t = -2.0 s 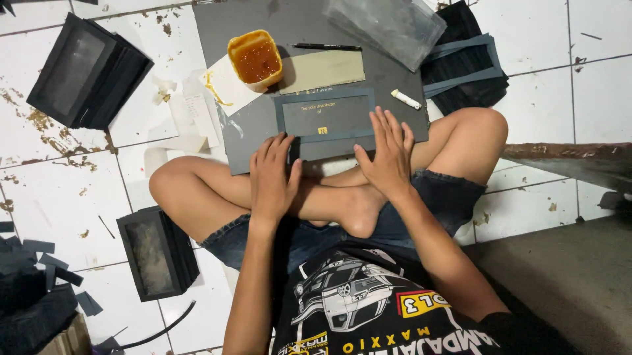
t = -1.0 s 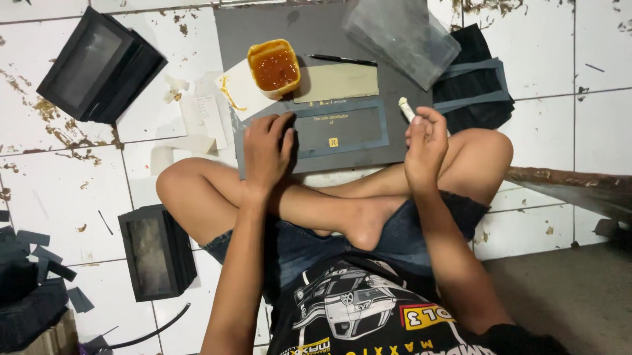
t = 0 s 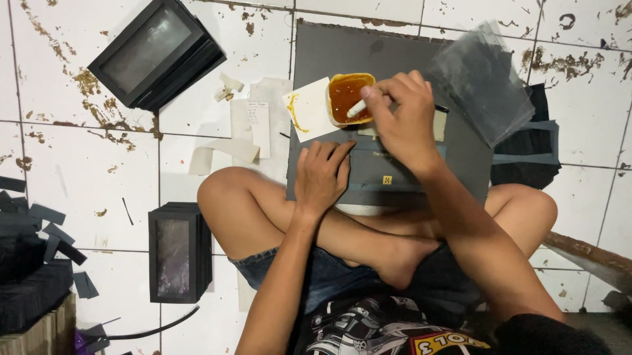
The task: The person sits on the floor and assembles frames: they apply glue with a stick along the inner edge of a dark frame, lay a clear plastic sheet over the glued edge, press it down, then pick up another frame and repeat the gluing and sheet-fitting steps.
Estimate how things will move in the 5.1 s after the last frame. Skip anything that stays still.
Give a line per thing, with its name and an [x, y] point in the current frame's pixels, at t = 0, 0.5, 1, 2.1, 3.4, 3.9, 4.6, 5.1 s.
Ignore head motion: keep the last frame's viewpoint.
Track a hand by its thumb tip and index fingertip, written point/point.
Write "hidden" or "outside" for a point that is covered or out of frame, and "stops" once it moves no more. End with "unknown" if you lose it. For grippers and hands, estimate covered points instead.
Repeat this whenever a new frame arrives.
white glue applicator stick: [359, 106] [450, 135] [459, 154] [383, 147] [346, 100] [391, 134] [429, 147] [382, 145]
right hand: [363, 90]/[370, 96] [465, 121]/[456, 120] [472, 152]/[474, 153] [387, 143]/[390, 145] [351, 94]/[352, 93] [410, 128]/[407, 129] [442, 144]/[440, 143] [393, 142]/[390, 142]

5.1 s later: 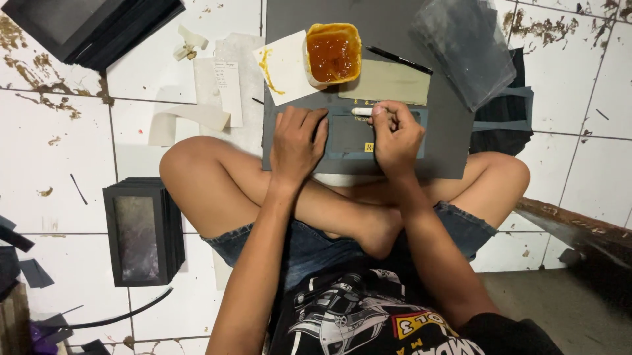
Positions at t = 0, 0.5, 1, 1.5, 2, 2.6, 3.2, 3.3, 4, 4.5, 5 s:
white glue applicator stick: [365, 111] [339, 112] [342, 123] [343, 164] [391, 97] [351, 55] [445, 143] [443, 150] [397, 150] [356, 151] [354, 154]
left hand: [326, 118]/[327, 111] [320, 114]/[317, 97] [329, 108]/[318, 104] [331, 105]/[320, 101] [323, 119]/[324, 111] [316, 117]/[319, 110] [325, 136]/[329, 112] [327, 148]/[332, 116] [325, 154]/[328, 120] stops
right hand: [377, 108]/[373, 108] [348, 108]/[347, 109] [347, 121]/[346, 119] [349, 157]/[349, 159] [399, 102]/[404, 94] [361, 53]/[360, 48] [462, 144]/[459, 139] [457, 149]/[456, 145] [407, 149]/[405, 148] [363, 149]/[361, 147] [357, 156]/[358, 152]

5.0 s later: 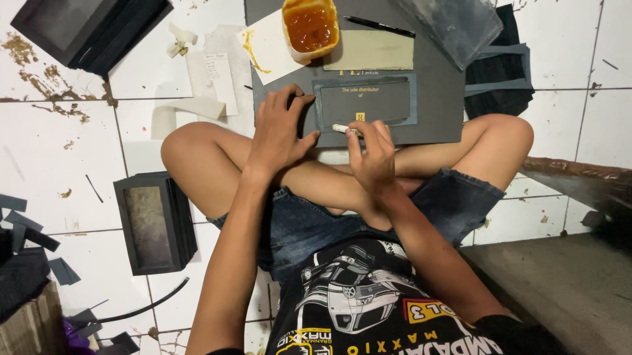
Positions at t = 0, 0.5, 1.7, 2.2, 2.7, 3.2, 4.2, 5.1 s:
white glue applicator stick: [345, 129] [357, 129] [449, 113] [366, 45] [316, 20] [328, 20] [423, 75] [428, 83]
left hand: [317, 136]/[313, 99] [317, 135]/[313, 99] [319, 131]/[319, 97] [311, 99]/[310, 93] [305, 94]/[308, 86] [304, 96]/[307, 87] [306, 93]/[308, 85] [401, 74]/[399, 61]
right hand: [348, 131]/[348, 126] [362, 131]/[363, 128] [450, 116]/[456, 112] [371, 45]/[374, 37] [321, 14]/[320, 12] [335, 13]/[334, 9] [432, 74]/[431, 70] [432, 81]/[431, 80]

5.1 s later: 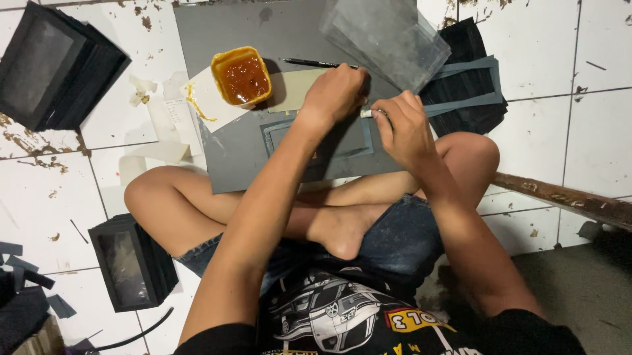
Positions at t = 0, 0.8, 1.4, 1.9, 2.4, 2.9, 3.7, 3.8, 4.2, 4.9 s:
white glue applicator stick: [370, 113] [360, 114] [369, 140] [383, 151] [358, 116] [338, 110] [391, 120] [408, 121] [410, 123] [423, 126]
left hand: [359, 99]/[355, 87] [356, 101]/[355, 92] [357, 100]/[355, 88] [351, 89]/[347, 88] [250, 147]/[253, 135] [260, 155]/[252, 137] [256, 154]/[246, 127] [252, 151]/[246, 128] [255, 150]/[246, 128] [285, 155]/[284, 141]
right hand: [375, 111]/[373, 111] [368, 118]/[366, 116] [377, 146]/[374, 142] [397, 151]/[396, 145] [366, 112]/[364, 111] [349, 105]/[349, 104] [405, 119]/[410, 108] [416, 126]/[423, 115] [415, 132]/[416, 124] [440, 120]/[449, 108]

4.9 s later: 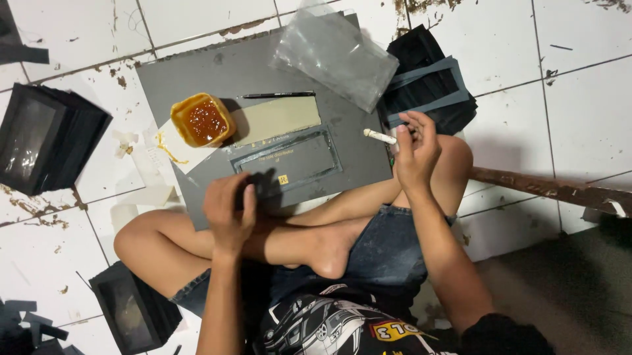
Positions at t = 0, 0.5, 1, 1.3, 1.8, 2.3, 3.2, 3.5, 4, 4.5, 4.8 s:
clear plastic sheet: hidden [336, 56] [325, 64] [354, 193] [296, 204] [288, 204] [243, 217] [188, 225] [185, 244] [242, 223] [259, 208]
clear plastic sheet: hidden [337, 56] [325, 64] [351, 200] [287, 216] [281, 215] [329, 201] [357, 172] [332, 50] [322, 63] [322, 63]
left hand: [252, 182]/[248, 170] [365, 98]/[366, 62] [341, 85]/[337, 74] [345, 221]/[348, 206] [307, 247]/[302, 227] [312, 245]/[296, 230] [183, 217]/[194, 213] [114, 245]/[122, 237] [120, 263]/[134, 246] [175, 231]/[187, 220] [201, 221]/[203, 210]
right hand: [400, 128]/[407, 114] [429, 116]/[423, 107] [425, 126]/[425, 113] [397, 204]/[363, 182] [334, 220]/[325, 204] [329, 219]/[324, 212] [388, 188]/[383, 194] [437, 151]/[426, 156] [414, 35]/[409, 36] [370, 120]/[360, 110] [330, 186]/[324, 159]

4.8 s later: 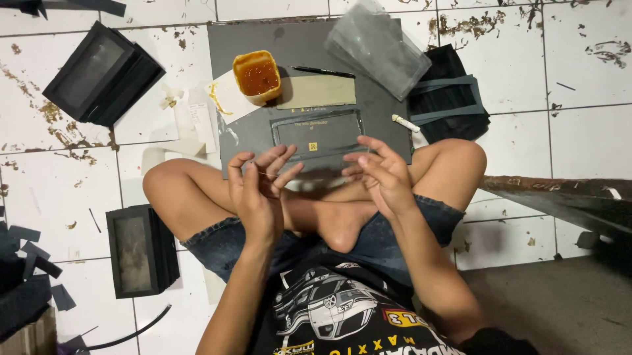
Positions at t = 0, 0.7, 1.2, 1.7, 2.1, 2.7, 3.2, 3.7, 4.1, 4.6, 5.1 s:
clear plastic sheet: [301, 164] [321, 148] [321, 132] [320, 130] [320, 130] [320, 129] [317, 128] stops
left hand: [248, 164]/[251, 155] [282, 148]/[287, 134] [282, 136]/[288, 124] [281, 135]/[286, 123] [281, 136]/[286, 124] [281, 134]/[287, 122] [276, 133]/[276, 120] [276, 140]/[271, 122] [276, 141]/[273, 126] [277, 141]/[271, 127] [263, 137]/[272, 124]
right hand: [364, 160]/[360, 139] [390, 137]/[382, 122] [395, 139]/[390, 130] [393, 140]/[388, 132] [392, 141]/[388, 133] [373, 131]/[365, 120] [361, 132]/[355, 119] [360, 134]/[356, 120] [360, 135]/[356, 121] [359, 136]/[355, 121] [362, 132]/[355, 128]

